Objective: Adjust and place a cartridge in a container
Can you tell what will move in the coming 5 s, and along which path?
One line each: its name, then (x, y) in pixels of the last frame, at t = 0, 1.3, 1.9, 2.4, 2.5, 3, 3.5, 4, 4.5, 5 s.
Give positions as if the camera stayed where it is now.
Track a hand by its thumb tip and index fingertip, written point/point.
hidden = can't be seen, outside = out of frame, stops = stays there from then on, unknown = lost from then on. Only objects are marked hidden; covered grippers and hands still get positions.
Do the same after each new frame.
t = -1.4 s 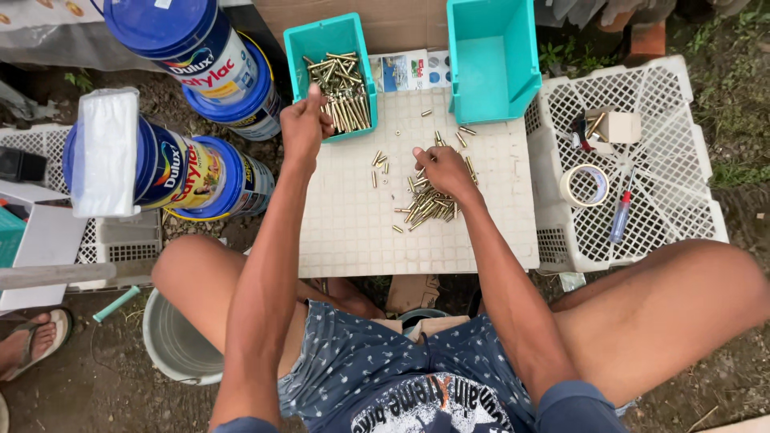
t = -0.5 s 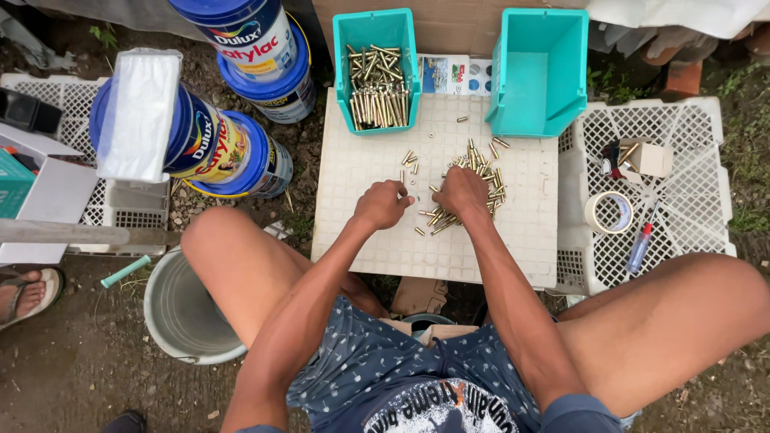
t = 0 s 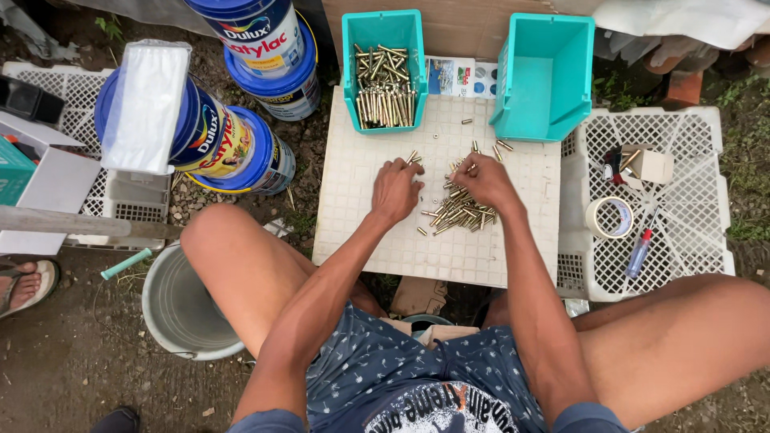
brass cartridge-like bolt: hidden hidden (418, 177) (416, 178) (416, 178) (416, 177) (410, 186) (408, 187) stops
left hand: (418, 184)/(420, 174) (438, 201)/(434, 191) (412, 191)/(414, 187) (416, 188)/(415, 183) (417, 189)/(416, 184) (418, 187)/(417, 184) (410, 197)/(411, 190) (410, 197)/(407, 195) (404, 197)/(403, 196) (401, 199)/(402, 195)
right hand: (455, 179)/(456, 177) (467, 174)/(456, 168) (429, 177)/(423, 170) (422, 175)/(418, 173) (422, 176)/(418, 173) (419, 183)/(421, 172) (441, 198)/(437, 192) (438, 200)/(438, 196) (430, 170)/(428, 164) (421, 170)/(417, 163)

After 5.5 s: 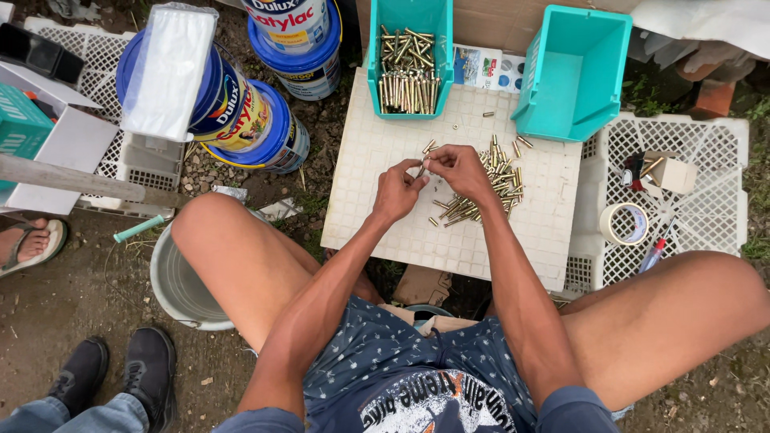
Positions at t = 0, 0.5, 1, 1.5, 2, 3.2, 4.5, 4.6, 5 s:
brass cartridge-like bolt: (421, 171) (423, 166) (429, 166) (434, 166) (434, 162) (437, 148) (409, 158) stops
left hand: (425, 179)/(422, 166) (425, 171)/(424, 167) (426, 173)/(425, 166) (428, 173)/(429, 166) (415, 171)/(421, 159) (416, 144)/(424, 153) (392, 159)/(402, 168) stops
right hand: (424, 166)/(426, 159) (438, 177)/(438, 173) (443, 164)/(440, 155) (442, 168)/(438, 162) (451, 155)/(452, 161) (464, 137)/(451, 150) (429, 157)/(430, 153) (429, 156)/(432, 152) (432, 150)/(431, 148)

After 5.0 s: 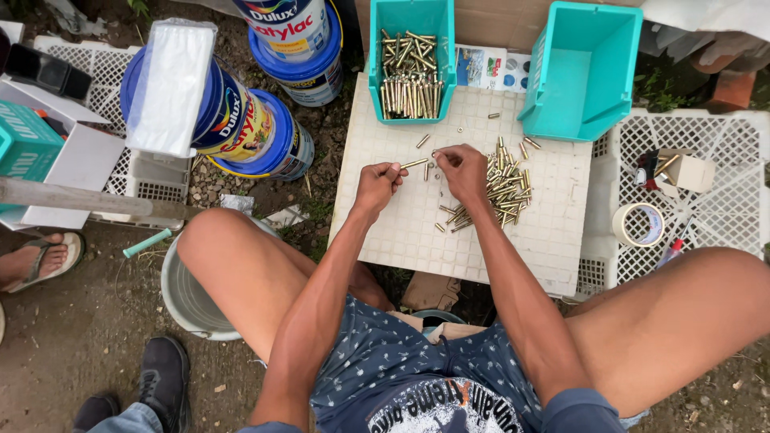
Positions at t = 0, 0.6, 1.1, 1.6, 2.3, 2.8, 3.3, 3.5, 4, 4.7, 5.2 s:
brass cartridge-like bolt: (413, 164) (424, 157) (431, 156) (431, 155) (430, 150) (433, 157) (433, 155) (433, 156) (437, 156) (449, 162) (445, 168)
left hand: (397, 165)/(407, 174) (410, 160)/(418, 164) (415, 157)/(424, 161) (415, 155)/(425, 159) (414, 153)/(424, 156) (418, 152)/(427, 160) (415, 148)/(426, 160) (416, 149)/(427, 165) (420, 151)/(429, 157) (438, 160)/(442, 159) (436, 164)/(437, 167)
right hand: (436, 157)/(435, 155) (440, 157)/(440, 150) (448, 154)/(448, 148) (446, 156)/(448, 147) (455, 154)/(458, 140) (448, 159)/(447, 149) (446, 158)/(449, 150) (446, 157)/(450, 151) (453, 146)/(453, 165) (471, 149)/(460, 194) (466, 154)/(456, 197)

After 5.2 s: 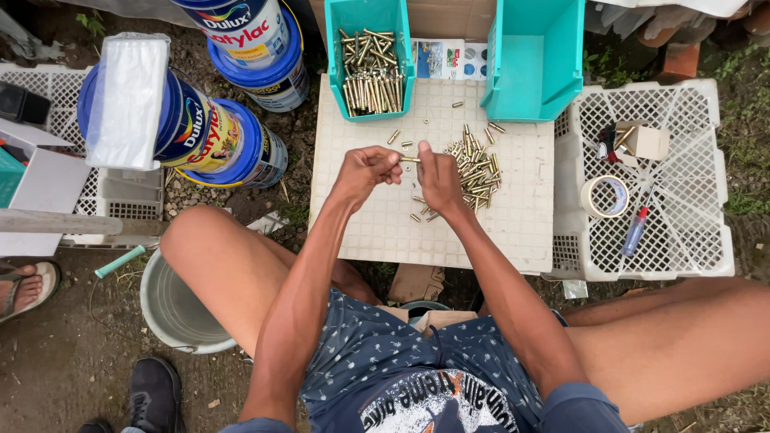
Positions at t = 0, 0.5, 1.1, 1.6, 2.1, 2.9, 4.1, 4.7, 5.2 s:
brass cartridge-like bolt: (409, 159) (401, 159) (412, 157) (419, 159) (410, 165) (414, 162) (416, 156) (359, 101) hidden
left hand: (400, 156)/(402, 159) (393, 148)/(396, 161) (405, 166)/(403, 151) (400, 166)/(409, 165) (398, 170)/(404, 180) (406, 170)/(400, 173) (407, 164)/(401, 164) (366, 106)/(365, 103) (377, 175)/(376, 172)
right hand: (426, 143)/(422, 186) (412, 152)/(420, 174) (426, 137)/(428, 178) (425, 142)/(428, 173) (417, 142)/(435, 180) (431, 139)/(432, 179) (431, 132)/(431, 176) (425, 140)/(424, 148) (410, 147)/(388, 136)

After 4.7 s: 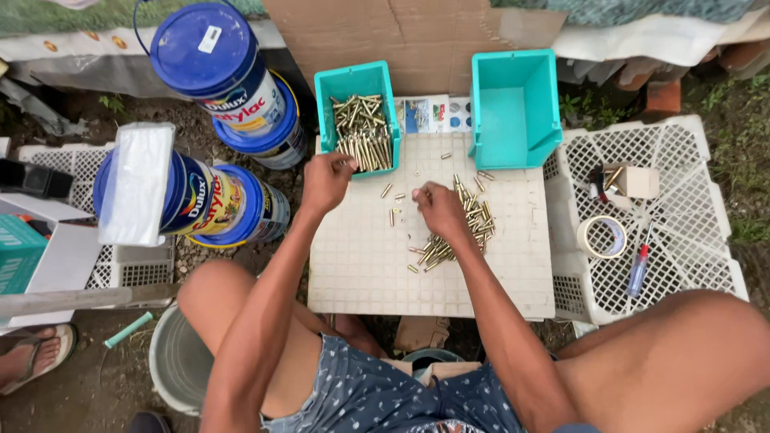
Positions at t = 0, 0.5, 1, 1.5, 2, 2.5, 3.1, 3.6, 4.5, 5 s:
brass cartridge-like bolt: hidden hidden hidden hidden hidden hidden (450, 224) (434, 208) (426, 209) (399, 204)
left hand: (357, 165)/(356, 162) (371, 228)/(371, 225) (378, 231)/(377, 226) (389, 221)/(383, 211) (420, 236)/(420, 233) (428, 246)/(428, 240) (416, 224)/(414, 220) (424, 217)/(429, 210) (411, 202)/(420, 194) (400, 204)/(406, 200)
right hand: (415, 193)/(416, 200) (403, 199)/(381, 189) (416, 188)/(418, 182) (473, 194)/(474, 184) (471, 223)/(467, 213) (450, 229)/(450, 222) (449, 230)/(450, 222) (435, 207)/(438, 191) (423, 217)/(432, 185) (434, 212)/(429, 204)

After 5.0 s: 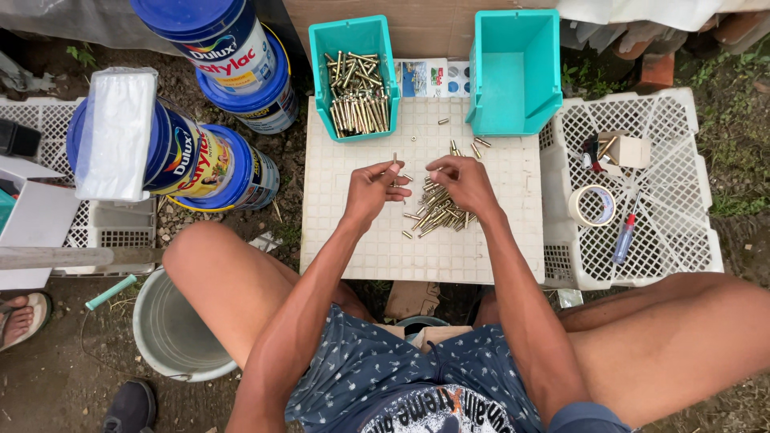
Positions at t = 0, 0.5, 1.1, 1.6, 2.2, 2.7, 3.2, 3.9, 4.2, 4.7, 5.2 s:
brass cartridge-like bolt: (395, 167) (386, 172) (375, 175) (381, 181) (384, 185) (371, 192) (361, 195) (364, 196) (364, 197) (360, 181) (366, 185)
left hand: (396, 167)/(402, 164) (383, 167)/(394, 167) (375, 171)/(382, 171) (381, 184)/(386, 178) (381, 176)/(390, 175) (373, 182)/(377, 180) (368, 188)/(371, 183) (371, 185)/(373, 185) (373, 185)/(374, 185) (374, 180)/(377, 178) (373, 172)/(375, 176)
right hand: (430, 176)/(425, 168) (426, 194)/(431, 196) (413, 177)/(406, 167) (396, 158)/(393, 147) (390, 178)/(389, 162) (378, 188)/(377, 175) (396, 174)/(393, 170) (393, 179)/(398, 175) (395, 181)/(400, 179) (377, 178)/(379, 172) (373, 174)/(371, 167)

